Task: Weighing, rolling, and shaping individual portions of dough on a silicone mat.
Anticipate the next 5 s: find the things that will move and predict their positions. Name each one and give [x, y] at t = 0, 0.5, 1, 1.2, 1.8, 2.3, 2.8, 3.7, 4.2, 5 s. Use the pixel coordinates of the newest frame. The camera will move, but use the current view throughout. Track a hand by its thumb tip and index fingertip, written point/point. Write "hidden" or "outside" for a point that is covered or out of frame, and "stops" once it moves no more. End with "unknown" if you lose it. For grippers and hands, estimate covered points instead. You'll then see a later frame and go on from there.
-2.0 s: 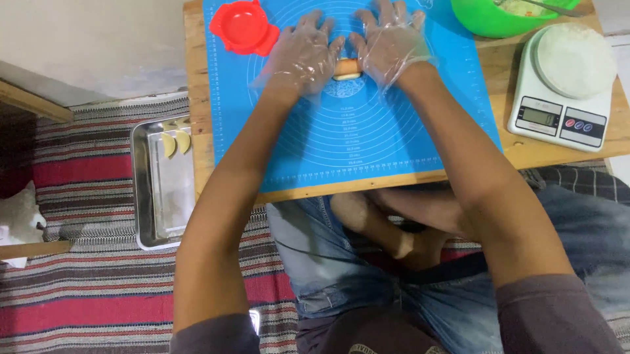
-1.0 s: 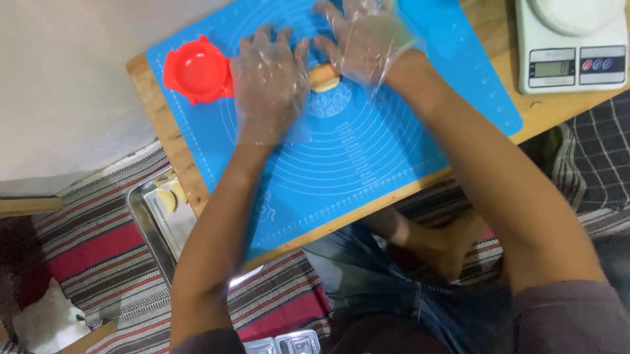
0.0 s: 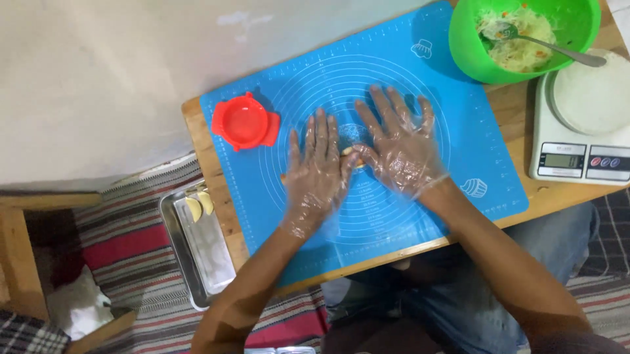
wooden rolling pin: [354, 160] [354, 160] [351, 144] [345, 124] [341, 109] [351, 160] [362, 164] [408, 197] [387, 166] [357, 153]
flattened piece of dough: [350, 153] [350, 153] [350, 153] [350, 153] [350, 153] [350, 153] [350, 153] [362, 159] [364, 169] [364, 169]
left hand: [355, 152]/[332, 117] [355, 155]/[332, 121] [346, 128]/[326, 95] [342, 113]/[322, 77] [339, 95]/[316, 65] [357, 157]/[327, 121] [362, 187]/[356, 143] [344, 149]/[340, 146] [286, 172]/[308, 185] [342, 138]/[334, 107]
right hand: [355, 145]/[359, 102] [360, 141]/[362, 105] [350, 119]/[353, 74] [342, 99]/[345, 56] [339, 88]/[342, 53] [352, 147]/[350, 111] [380, 163]/[374, 126] [465, 176]/[446, 178] [424, 165]/[420, 160] [363, 132]/[361, 98]

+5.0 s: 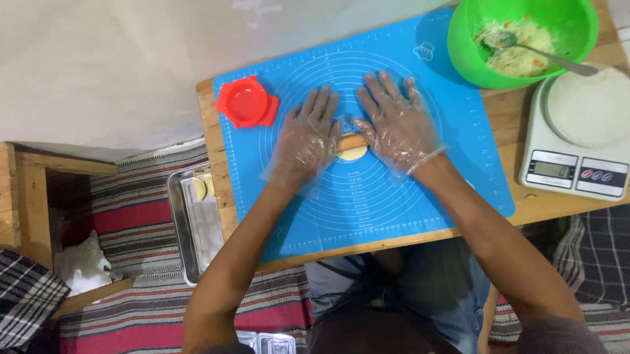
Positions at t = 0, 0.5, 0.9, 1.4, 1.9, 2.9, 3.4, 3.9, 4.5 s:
wooden rolling pin: [352, 142] [354, 151] [354, 163] [350, 151] [341, 126] [352, 143] [359, 174] [366, 190] [369, 194]
flattened piece of dough: [351, 151] [351, 151] [351, 151] [351, 151] [351, 151] [351, 151] [351, 151] [359, 149] [381, 165]
left hand: [338, 124]/[335, 97] [340, 140]/[327, 110] [346, 165]/[326, 131] [341, 135]/[320, 106] [333, 93]/[312, 65] [345, 139]/[323, 107] [358, 185]/[335, 148] [352, 137]/[347, 126] [365, 153]/[369, 146]
right hand: [359, 123]/[361, 92] [364, 140]/[362, 111] [362, 165]/[368, 128] [357, 131]/[363, 98] [344, 92]/[348, 55] [355, 150]/[357, 115] [365, 200]/[365, 164] [376, 211]/[373, 181] [372, 173]/[390, 122]

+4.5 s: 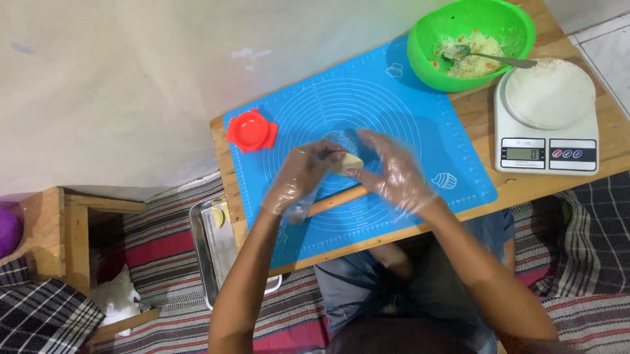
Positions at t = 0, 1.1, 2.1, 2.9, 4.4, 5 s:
wooden rolling pin: [348, 195] [340, 186] [334, 160] [339, 173] [325, 130] [322, 134]
flattened piece of dough: [348, 163] [323, 153] stops
left hand: [340, 158]/[344, 153] [332, 202]/[328, 185] [325, 142]/[315, 119] [331, 172]/[321, 145] [313, 100]/[303, 78] [310, 101]/[300, 88]
right hand: [349, 176]/[359, 130] [350, 186]/[344, 174] [339, 144]/[334, 119] [343, 175]/[345, 145] [309, 80]/[316, 73] [311, 91]/[316, 78]

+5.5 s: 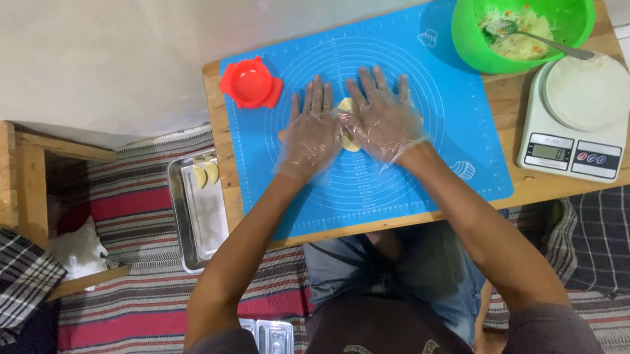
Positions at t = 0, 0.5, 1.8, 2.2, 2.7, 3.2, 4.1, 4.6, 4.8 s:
wooden rolling pin: [349, 126] [354, 146] [362, 175] [366, 174] [366, 174] [362, 174] [355, 118] [353, 123] [355, 129]
flattened piece of dough: [348, 126] [348, 126] [360, 134] [379, 140] [356, 121] stops
left hand: [342, 117]/[325, 87] [348, 155]/[333, 116] [361, 116]/[351, 99] [381, 128]/[378, 120] [338, 125]/[331, 117] [339, 197]/[336, 170] [344, 82]/[336, 83] [345, 100]/[335, 67] [348, 108]/[336, 72]
right hand: [342, 115]/[352, 80] [344, 152]/[357, 110] [357, 193]/[362, 157] [373, 152]/[384, 109] [370, 117]/[368, 108] [391, 180]/[384, 167] [367, 87]/[371, 82] [358, 101]/[363, 65] [360, 110]/[364, 74]

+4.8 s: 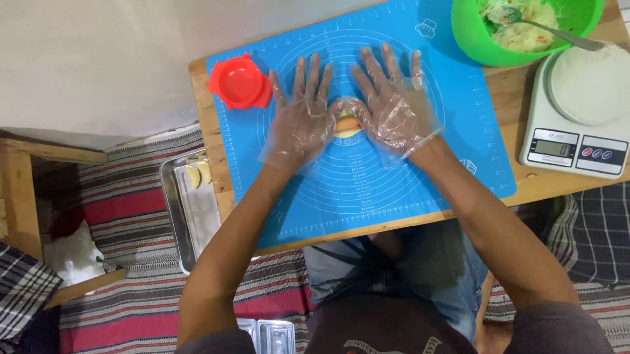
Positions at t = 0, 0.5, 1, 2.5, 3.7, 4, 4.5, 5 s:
wooden rolling pin: [348, 124] [349, 133] [356, 139] [348, 131] [344, 87] [341, 79] [344, 89] [345, 109]
left hand: [340, 102]/[327, 65] [343, 119]/[330, 81] [347, 139]/[333, 103] [337, 107]/[312, 78] [333, 48]/[317, 24] [323, 33]/[314, 23] [336, 70]/[317, 39] [331, 85]/[310, 63]
right hand: [352, 104]/[356, 66] [355, 122]/[361, 81] [356, 141]/[365, 102] [354, 105]/[358, 72] [338, 33]/[347, 11] [344, 11]/[351, 6] [347, 54]/[356, 28] [355, 87]/[361, 65]

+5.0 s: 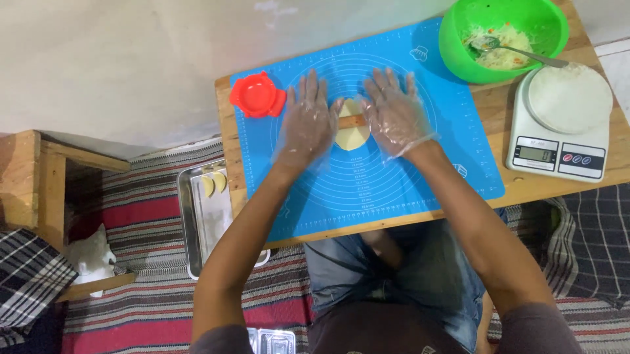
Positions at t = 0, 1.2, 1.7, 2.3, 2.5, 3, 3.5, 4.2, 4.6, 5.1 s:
wooden rolling pin: [352, 121] [359, 148] [357, 156] [373, 175] [370, 181] [370, 181] [370, 181] [363, 139] [360, 125] [354, 129]
flattened piece of dough: [350, 128] [350, 128] [350, 128] [363, 126] [368, 131] [372, 131] [357, 128] stops
left hand: [340, 98]/[322, 80] [350, 144]/[334, 116] [358, 163]/[337, 133] [351, 114]/[344, 110] [361, 119]/[357, 115] [377, 162]/[366, 132] [343, 127]/[339, 121] [345, 158]/[340, 147] [337, 136]/[333, 125] [339, 109]/[333, 84]
right hand: [362, 100]/[367, 82] [362, 155]/[371, 119] [365, 178]/[372, 140] [380, 186]/[385, 153] [385, 154]/[387, 120] [379, 122]/[370, 117] [371, 122]/[373, 115] [384, 146]/[381, 128] [376, 132]/[380, 117] [357, 100]/[360, 75]

